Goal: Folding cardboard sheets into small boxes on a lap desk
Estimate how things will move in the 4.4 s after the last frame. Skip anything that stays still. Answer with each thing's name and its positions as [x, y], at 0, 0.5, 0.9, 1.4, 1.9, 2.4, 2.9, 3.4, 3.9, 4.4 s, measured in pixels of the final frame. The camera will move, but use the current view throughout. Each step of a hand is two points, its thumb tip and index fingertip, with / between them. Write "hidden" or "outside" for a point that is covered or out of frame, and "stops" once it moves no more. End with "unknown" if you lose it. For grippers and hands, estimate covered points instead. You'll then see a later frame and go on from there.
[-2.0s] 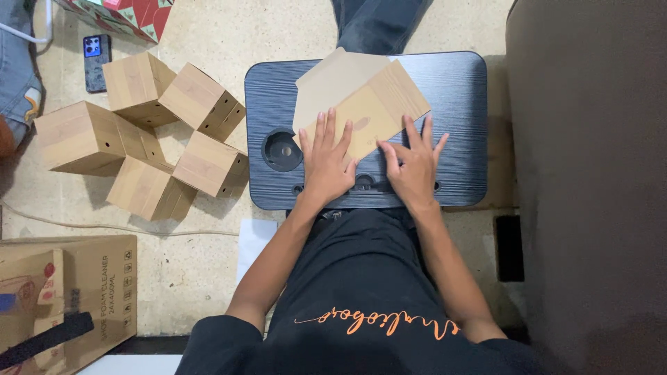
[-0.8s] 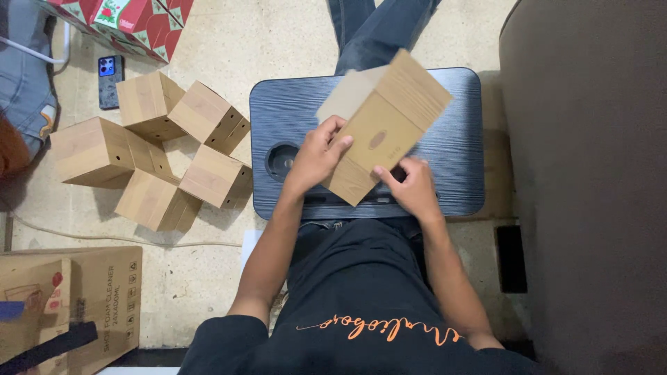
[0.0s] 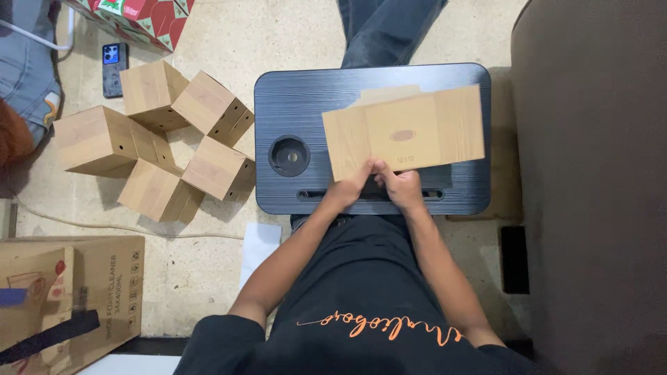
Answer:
flat die-cut cardboard box sheet: [403, 130] [395, 130] [374, 122] [369, 129] [361, 147] [383, 141] [389, 137] [363, 136] [369, 125] [374, 110]
left hand: [386, 157]/[375, 153] [379, 165]/[380, 161] [350, 154]/[351, 159] [365, 177]/[364, 158] [368, 169]/[379, 120] [341, 154]/[343, 164] [310, 137]/[316, 149] [319, 152]/[321, 132] [332, 152]/[341, 120] [356, 152]/[354, 129]
right hand: [379, 162]/[378, 175] [398, 157]/[368, 154] [406, 149]/[378, 168] [393, 165]/[369, 178] [358, 187]/[357, 168] [362, 175]/[362, 159] [385, 156]/[393, 123] [403, 161]/[441, 116] [387, 162]/[380, 128] [368, 164]/[381, 138]

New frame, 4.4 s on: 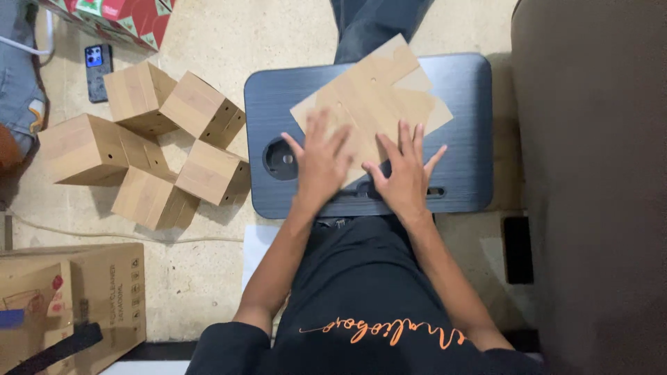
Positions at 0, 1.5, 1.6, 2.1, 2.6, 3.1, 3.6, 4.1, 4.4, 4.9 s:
flat die-cut cardboard box sheet: [369, 109] [371, 112] [369, 109] [368, 109] [368, 110] [364, 107] [376, 83] [383, 107] [384, 114] [381, 110]
left hand: [351, 154]/[349, 130] [373, 165]/[365, 131] [373, 165]/[365, 131] [373, 165]/[364, 131] [376, 169]/[363, 131] [376, 163]/[358, 134] [366, 157]/[352, 128] [369, 152]/[372, 151] [367, 142]/[366, 145] [364, 143]/[370, 140]
right hand: [365, 166]/[377, 139] [400, 145]/[412, 114] [406, 139]/[412, 114] [408, 140]/[415, 108] [407, 140]/[412, 111] [435, 126]/[434, 131] [384, 137]/[389, 147] [374, 144]/[374, 154] [370, 152]/[376, 169] [382, 141]/[370, 163]

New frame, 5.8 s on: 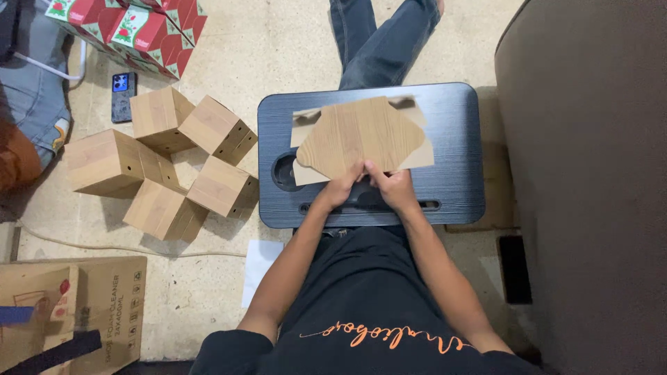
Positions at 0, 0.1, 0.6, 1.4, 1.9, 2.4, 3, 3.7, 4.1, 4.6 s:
flat die-cut cardboard box sheet: [363, 138] [360, 138] [366, 134] [368, 130] [370, 133] [372, 137] [372, 62] [369, 109] [373, 111] [379, 105]
left hand: [362, 160]/[359, 181] [360, 159]/[359, 182] [339, 155]/[364, 175] [364, 161]/[360, 180] [370, 173]/[377, 188] [355, 142]/[335, 109] [340, 107]/[346, 118] [373, 186]/[366, 167] [392, 191]/[378, 151] [382, 180]/[384, 162]
right hand: [367, 164]/[371, 180] [368, 160]/[372, 178] [408, 151]/[376, 175] [378, 155]/[378, 172] [400, 146]/[394, 142] [389, 157]/[396, 140] [408, 158]/[400, 134] [417, 168]/[441, 145] [405, 176]/[410, 155] [384, 180]/[384, 176]

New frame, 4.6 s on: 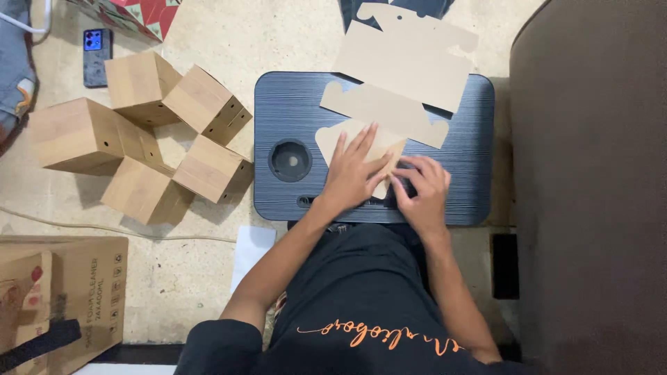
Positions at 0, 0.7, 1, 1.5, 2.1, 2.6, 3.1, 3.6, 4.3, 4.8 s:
flat die-cut cardboard box sheet: [392, 94] [394, 97] [396, 99] [395, 99] [392, 99] [394, 102] [402, 103] [405, 106] stops
left hand: [387, 175]/[391, 156] [389, 190]/[393, 155] [390, 190]/[393, 156] [390, 190]/[393, 156] [389, 192]/[393, 156] [387, 194]/[392, 161] [388, 188]/[389, 171] [385, 185]/[394, 145] [386, 187]/[392, 134] [388, 187]/[391, 136]
right hand: [391, 177]/[392, 172] [394, 170]/[401, 172] [396, 160]/[404, 160] [404, 140]/[413, 146] [396, 154]/[406, 159] [392, 178]/[413, 165] [396, 175]/[440, 146] [386, 179]/[404, 149] [384, 181]/[435, 124] [386, 180]/[409, 146]

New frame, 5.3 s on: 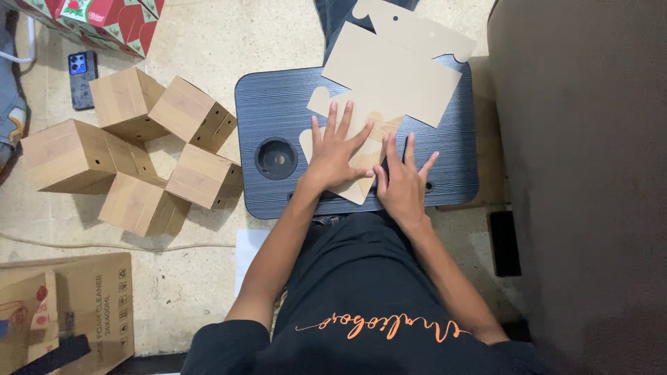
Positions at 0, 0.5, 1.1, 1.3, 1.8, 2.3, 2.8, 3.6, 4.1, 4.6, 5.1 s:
flat die-cut cardboard box sheet: [380, 95] [379, 95] [381, 95] [383, 97] [385, 105] [383, 104] [365, 119] stops
left hand: [375, 176]/[373, 125] [375, 176]/[373, 125] [372, 181]/[371, 129] [370, 182]/[371, 131] [360, 193]/[370, 142] [376, 165]/[375, 125] [389, 142]/[394, 124] [387, 145]/[391, 121] [388, 149]/[389, 120] [373, 148]/[389, 121] [383, 145]/[389, 122]
right hand: [375, 166]/[389, 134] [373, 172]/[406, 109] [374, 165]/[421, 114] [382, 161]/[432, 116] [372, 174]/[408, 123] [363, 174]/[367, 140] [351, 190]/[362, 155] [382, 169]/[398, 126] [389, 134]/[426, 98] [377, 152]/[408, 116] [369, 165]/[394, 131]

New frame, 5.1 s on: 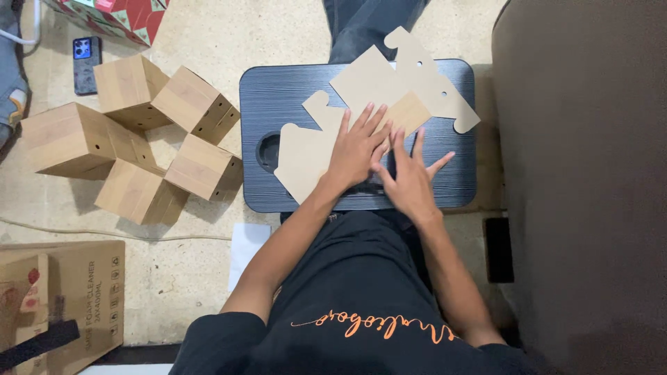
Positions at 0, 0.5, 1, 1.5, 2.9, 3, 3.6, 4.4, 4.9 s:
flat die-cut cardboard box sheet: [367, 116] [365, 116] [362, 122] [352, 139] stops
left hand: [385, 145]/[392, 123] [386, 157]/[391, 124] [384, 161]/[387, 130] [362, 179]/[370, 151] stops
right hand: [370, 164]/[397, 131] [385, 144]/[416, 112] [389, 165]/[413, 133] [440, 184]/[465, 136] [443, 159]/[459, 145] [443, 157]/[457, 144] [448, 155]/[464, 144] [425, 190]/[434, 140] [434, 171]/[458, 137]

